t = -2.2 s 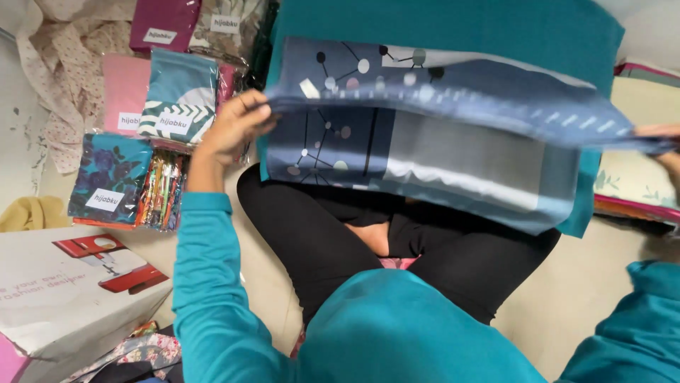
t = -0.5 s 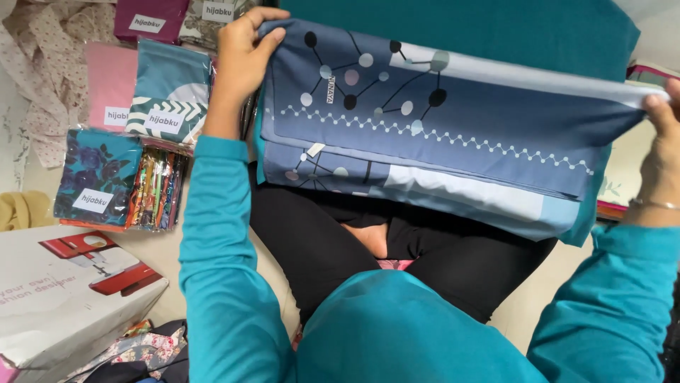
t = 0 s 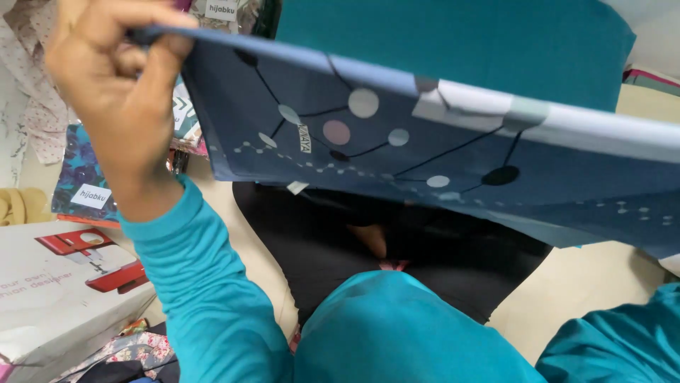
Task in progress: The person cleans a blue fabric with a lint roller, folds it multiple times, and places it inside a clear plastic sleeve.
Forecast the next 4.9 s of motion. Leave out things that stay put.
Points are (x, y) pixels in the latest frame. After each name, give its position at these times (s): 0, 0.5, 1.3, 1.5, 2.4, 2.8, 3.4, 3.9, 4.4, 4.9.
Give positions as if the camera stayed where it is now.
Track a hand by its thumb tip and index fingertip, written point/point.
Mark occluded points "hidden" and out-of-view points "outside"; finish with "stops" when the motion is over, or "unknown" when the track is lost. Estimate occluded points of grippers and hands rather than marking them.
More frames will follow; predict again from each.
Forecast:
blue patterned fabric: (436, 144) (438, 123) (423, 126) stops
white lint roller: hidden hidden hidden hidden hidden (339, 57) (350, 79) (342, 21) (389, 79) (415, 81)
left hand: (193, 29)/(183, 25) outside (390, 79)/(382, 44) (393, 79)/(384, 43) (351, 132)/(336, 99) (341, 123)/(311, 93) (340, 119)/(304, 91) (339, 120)/(316, 87) (339, 122)/(319, 92) (339, 126)/(320, 95)

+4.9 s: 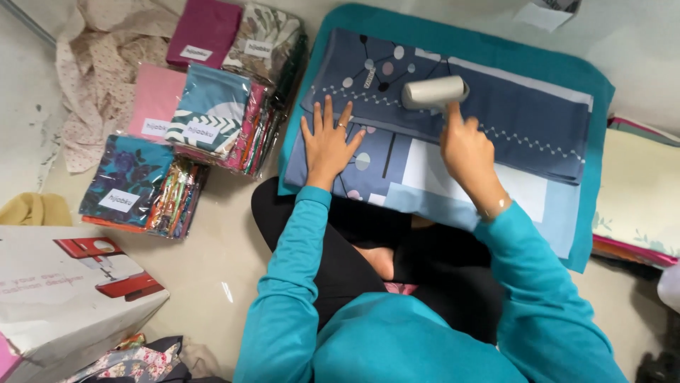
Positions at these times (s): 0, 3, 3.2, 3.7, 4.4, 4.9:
blue patterned fabric: (438, 138) (438, 138) (438, 138) (457, 133) (448, 141) (452, 149)
left hand: (364, 133)/(349, 105) (363, 128)/(374, 108) (367, 101)/(373, 91) (338, 36)/(338, 35) (330, 93)/(340, 84) (318, 155)/(321, 135)
right hand: (448, 131)/(455, 103) (651, 91)/(656, 113) (520, 162)/(518, 129) (620, 97)/(614, 78) (595, 169)/(582, 142) (598, 207)/(603, 186)

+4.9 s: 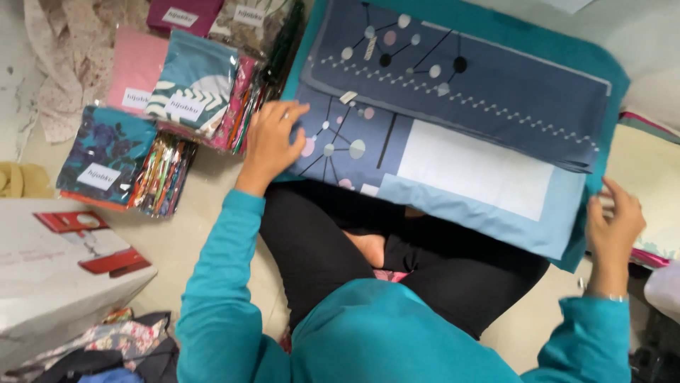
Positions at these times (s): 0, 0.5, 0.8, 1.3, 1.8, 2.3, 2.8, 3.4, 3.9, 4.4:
blue patterned fabric: (444, 126) (444, 126) (451, 144) (440, 158) (438, 134) (447, 121) (450, 120) (446, 124) (445, 128) (442, 133)
left hand: (303, 132)/(307, 109) (279, 163)/(275, 162) (273, 171)/(283, 151) (251, 188)/(263, 179) (350, 111)/(358, 104) (335, 31)/(333, 35) (320, 53)/(329, 48) (317, 79)/(322, 69) (279, 174)/(266, 164) (292, 184)/(282, 174)
right hand: (595, 200)/(604, 179) (559, 252)/(606, 231) (563, 259)/(574, 243) (594, 278)/(594, 263) (524, 180)/(523, 154) (605, 121)/(593, 98) (611, 141)/(600, 111) (611, 161)/(603, 129) (582, 253)/(584, 252) (559, 253)/(590, 246)

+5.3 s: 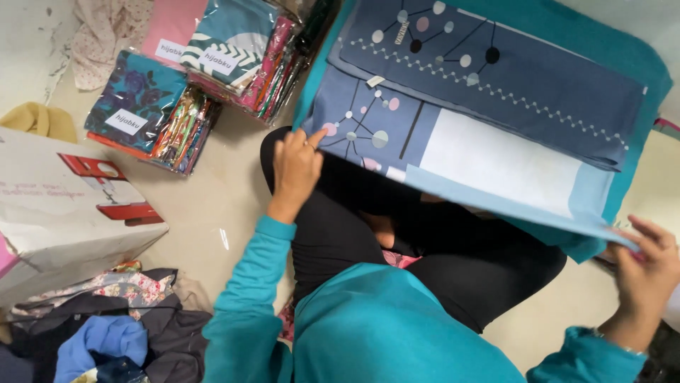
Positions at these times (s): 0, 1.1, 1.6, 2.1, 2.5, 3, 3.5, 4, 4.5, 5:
blue patterned fabric: (473, 117) (474, 95) (485, 90) (495, 127) (470, 105) stops
left hand: (315, 153)/(325, 131) (366, 14)/(364, 3) (353, 4)/outside (336, 27)/(340, 13) (365, 49)/(370, 27) (426, 82)/(424, 54) (423, 87)/(421, 51) (386, 84)/(378, 50) (398, 99)/(376, 46) (393, 93)/(374, 47)
right hand: (611, 243)/(618, 231) (615, 104)/(628, 105) outside outside (609, 108)/(638, 97) (462, 101)/(478, 73) (538, 105)/(574, 82) (570, 125)/(599, 109) unknown

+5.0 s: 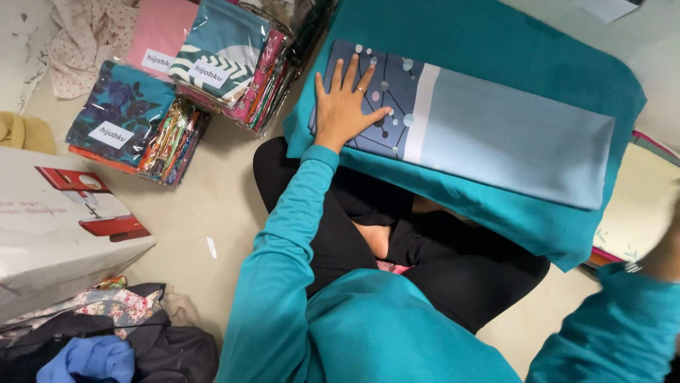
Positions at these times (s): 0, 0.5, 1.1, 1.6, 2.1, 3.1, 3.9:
white lint roller: hidden (423, 92) (432, 134) (479, 96) (503, 113) (590, 109) (605, 137)
left hand: (389, 111)/(371, 66) (379, 100)/(371, 64) stops

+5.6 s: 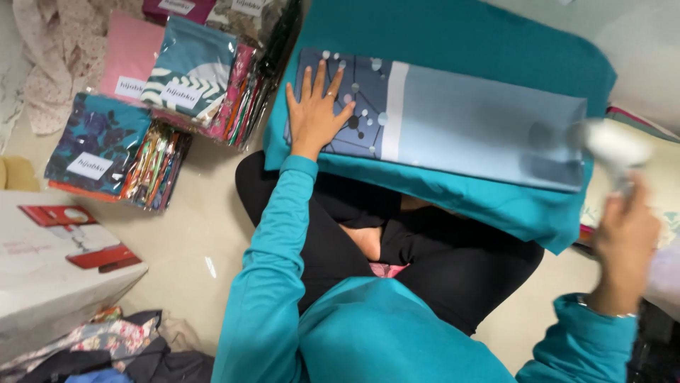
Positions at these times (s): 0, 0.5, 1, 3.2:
blue patterned fabric: (438, 119) (438, 119) (441, 121) (431, 94)
left hand: (352, 106)/(339, 71) (355, 101)/(343, 66) (336, 51)/(338, 44) (370, 90)/(359, 58)

